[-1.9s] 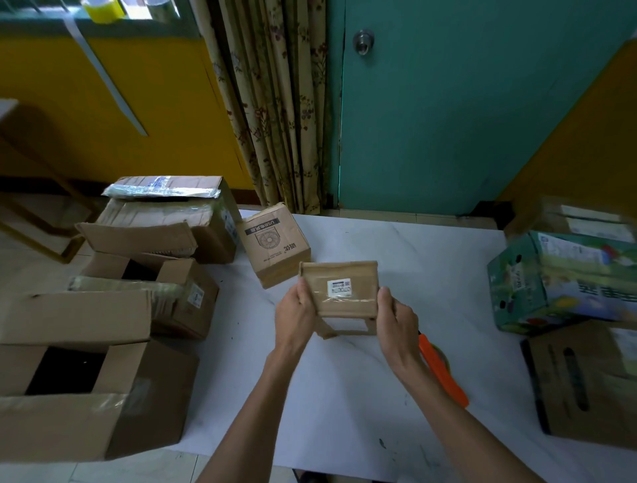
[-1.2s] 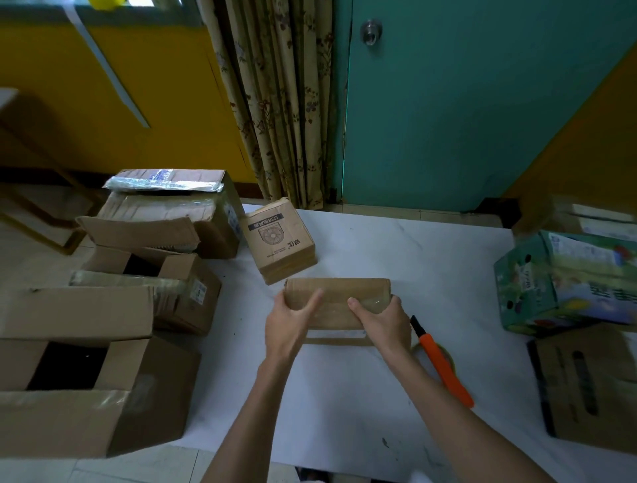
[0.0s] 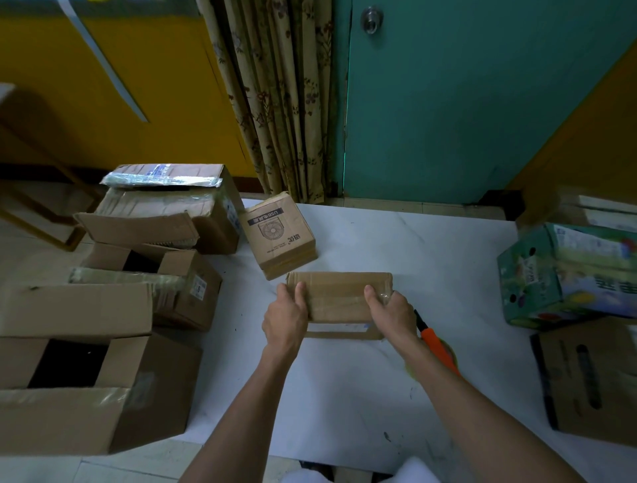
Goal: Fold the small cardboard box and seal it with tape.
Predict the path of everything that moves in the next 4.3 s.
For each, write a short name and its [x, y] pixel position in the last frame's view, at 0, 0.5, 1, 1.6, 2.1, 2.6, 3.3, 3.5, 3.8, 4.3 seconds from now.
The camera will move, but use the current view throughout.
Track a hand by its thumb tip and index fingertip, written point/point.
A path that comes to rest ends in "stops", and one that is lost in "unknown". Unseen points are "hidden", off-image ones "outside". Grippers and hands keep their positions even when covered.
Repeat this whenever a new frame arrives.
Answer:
left hand: [300, 283]/[295, 293] [332, 290]/[295, 287] [314, 284]/[298, 289] [348, 298]/[282, 276] [299, 283]/[296, 286] [309, 298]/[290, 275] [291, 296]/[297, 322] [304, 293]/[302, 318] [303, 293]/[302, 319] [288, 298]/[292, 309]
right hand: [368, 286]/[376, 309] [362, 287]/[388, 282] [354, 285]/[367, 301] [360, 281]/[384, 301] [385, 276]/[404, 280] [381, 290]/[385, 315] [393, 283]/[385, 297] [394, 286]/[378, 308] [404, 287]/[391, 292] [368, 292]/[371, 295]

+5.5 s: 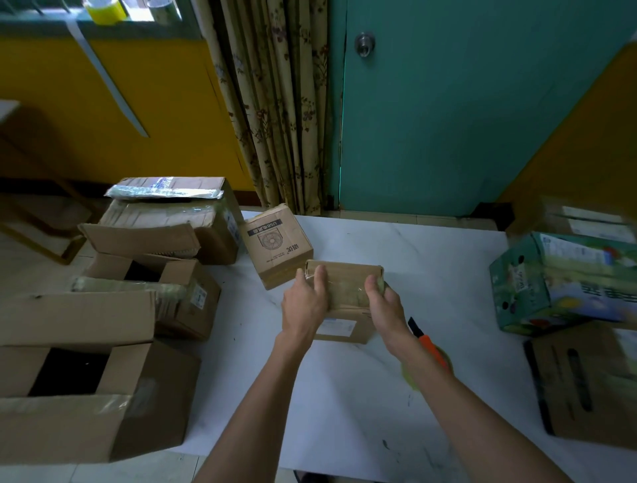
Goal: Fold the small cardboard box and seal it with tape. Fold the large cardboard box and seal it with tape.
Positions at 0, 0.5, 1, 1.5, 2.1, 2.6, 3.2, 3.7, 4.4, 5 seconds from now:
small brown cardboard box with white labels: [343, 300] [349, 302] [347, 303] [372, 304] [525, 267] outside outside outside hidden hidden
large brown cardboard box with red print: [92, 383] [92, 383] [92, 383] [92, 383] [92, 383] [92, 383] [92, 383] [92, 383] [92, 383] [40, 396]
left hand: [321, 263]/[315, 275] [326, 265]/[323, 291] [333, 270]/[324, 278] [327, 303]/[312, 317] [399, 248]/[397, 248] outside/[620, 141] [610, 168]/[579, 173] [596, 150]/[553, 148] [278, 321]/[276, 309] outside
right hand: [371, 274]/[359, 282] [375, 277]/[361, 283] [372, 276]/[359, 282] [418, 285]/[402, 294] [554, 270]/[511, 290] outside outside outside [337, 281]/[334, 281] [128, 357]/[163, 337]

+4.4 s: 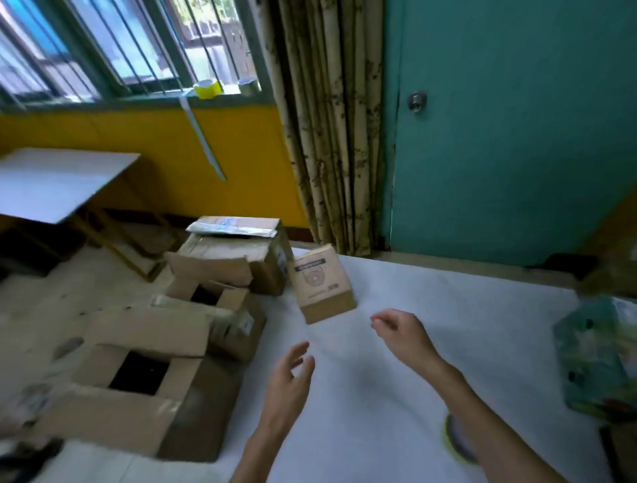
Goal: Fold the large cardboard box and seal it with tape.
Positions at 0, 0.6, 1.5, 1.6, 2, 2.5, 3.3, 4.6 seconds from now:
large brown cardboard box with red print: [144, 383] [116, 386] [334, 362] [359, 355] [371, 346] [369, 349] [370, 348] [375, 341]
left hand: [312, 355]/[312, 343] [78, 352]/[80, 359] [287, 342]/[296, 338] [311, 330]/[317, 324] [328, 292]/[319, 279] [336, 281]/[338, 288] [380, 325]/[375, 294] [367, 310]/[357, 281]
right hand: [373, 324]/[369, 323] [185, 366]/[215, 354] [407, 351]/[416, 334] [430, 343]/[437, 327] [439, 328]/[448, 300] [444, 314]/[440, 313] [384, 326]/[404, 298] [395, 319]/[418, 292]

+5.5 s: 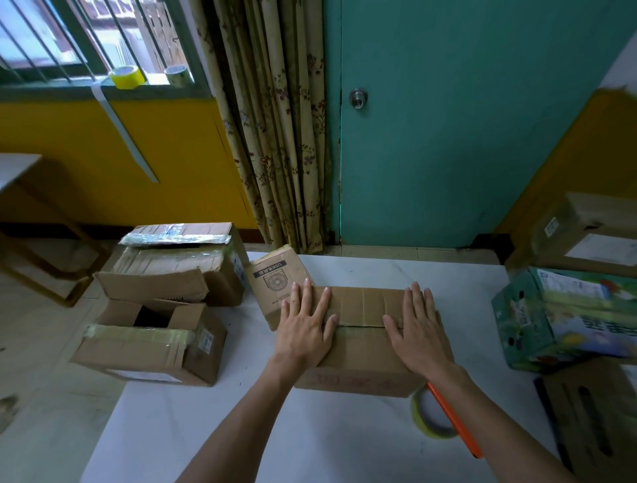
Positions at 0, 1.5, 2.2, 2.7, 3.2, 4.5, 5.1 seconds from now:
yellowish roll of clear packing tape: [436, 413] [435, 408] [495, 368] [436, 341] [411, 328] [409, 332] [396, 337]
left hand: [334, 312]/[325, 283] [338, 313]/[328, 284] [406, 311]/[409, 316] [406, 293]/[417, 309] [408, 316]/[395, 289] [378, 306]/[383, 300] [377, 309]/[374, 318]
right hand: [387, 314]/[411, 286] [438, 414]/[430, 405] [515, 318]/[501, 333] [449, 295]/[446, 336] [413, 287]/[411, 320] [387, 313]/[394, 287] [379, 339]/[379, 292]

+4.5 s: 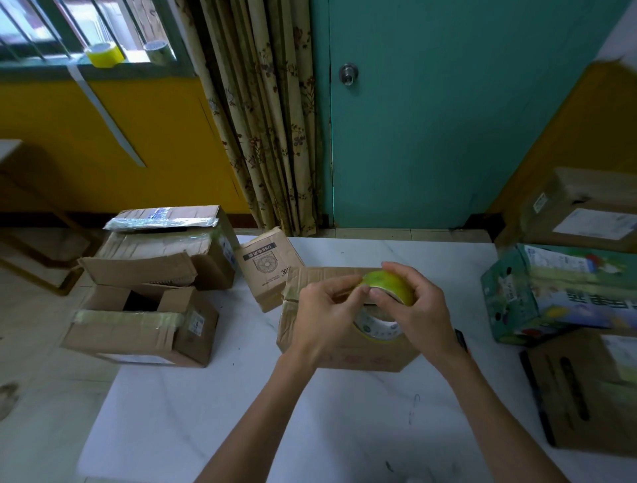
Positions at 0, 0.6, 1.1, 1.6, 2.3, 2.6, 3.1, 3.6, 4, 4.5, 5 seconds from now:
yellowish roll of clear packing tape: [384, 303] [373, 306] [373, 309] [366, 309] [365, 313] [367, 313] [367, 313] [369, 308] [372, 304] [371, 308] [368, 308]
left hand: [363, 283]/[368, 278] [363, 286]/[361, 295] [363, 278]/[365, 299] [351, 277]/[354, 302] [351, 277]/[352, 300] [353, 276]/[355, 301] [349, 281]/[347, 309] [347, 286]/[353, 297] [349, 284]/[354, 285] [351, 290]/[355, 284] [345, 293]/[352, 281]
right hand: [371, 290]/[380, 264] [366, 316]/[365, 270] [355, 321]/[362, 267] [358, 324]/[357, 272] [345, 327]/[356, 276] [346, 326]/[359, 276] [353, 326]/[361, 275] [345, 322]/[363, 268] [349, 316]/[368, 264] [348, 323]/[365, 266] [344, 323]/[360, 267]

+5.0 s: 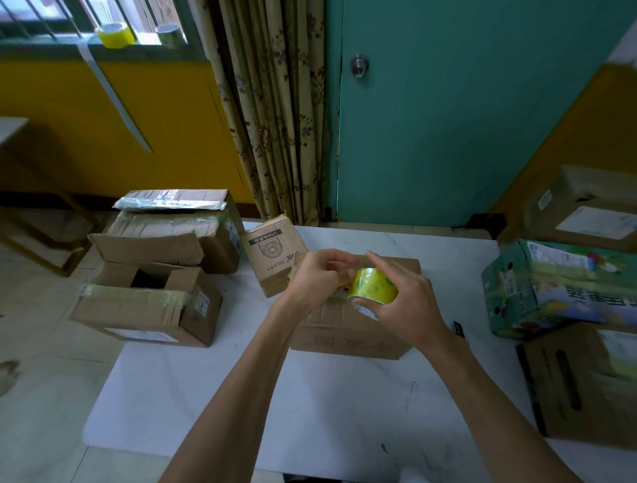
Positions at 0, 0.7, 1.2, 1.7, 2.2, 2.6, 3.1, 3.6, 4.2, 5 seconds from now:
yellowish roll of clear packing tape: [373, 292] [366, 291] [368, 291] [370, 295] [369, 297] [369, 295] [367, 287] [363, 281] [367, 286] [359, 283]
left hand: [351, 276]/[359, 265] [351, 256]/[352, 260] [357, 260]/[363, 263] [345, 282]/[348, 269] [339, 284]/[347, 269] [323, 274]/[336, 262] [346, 269]/[348, 271] [333, 260]/[336, 268] [315, 262]/[322, 258] [326, 280]/[339, 265]
right hand: [349, 305]/[367, 251] [346, 298]/[360, 251] [345, 301]/[363, 251] [346, 307]/[364, 254] [346, 310]/[361, 254] [347, 310]/[359, 258] [346, 300]/[359, 250] [347, 295]/[355, 250] [339, 288]/[350, 252] [336, 295]/[344, 266]

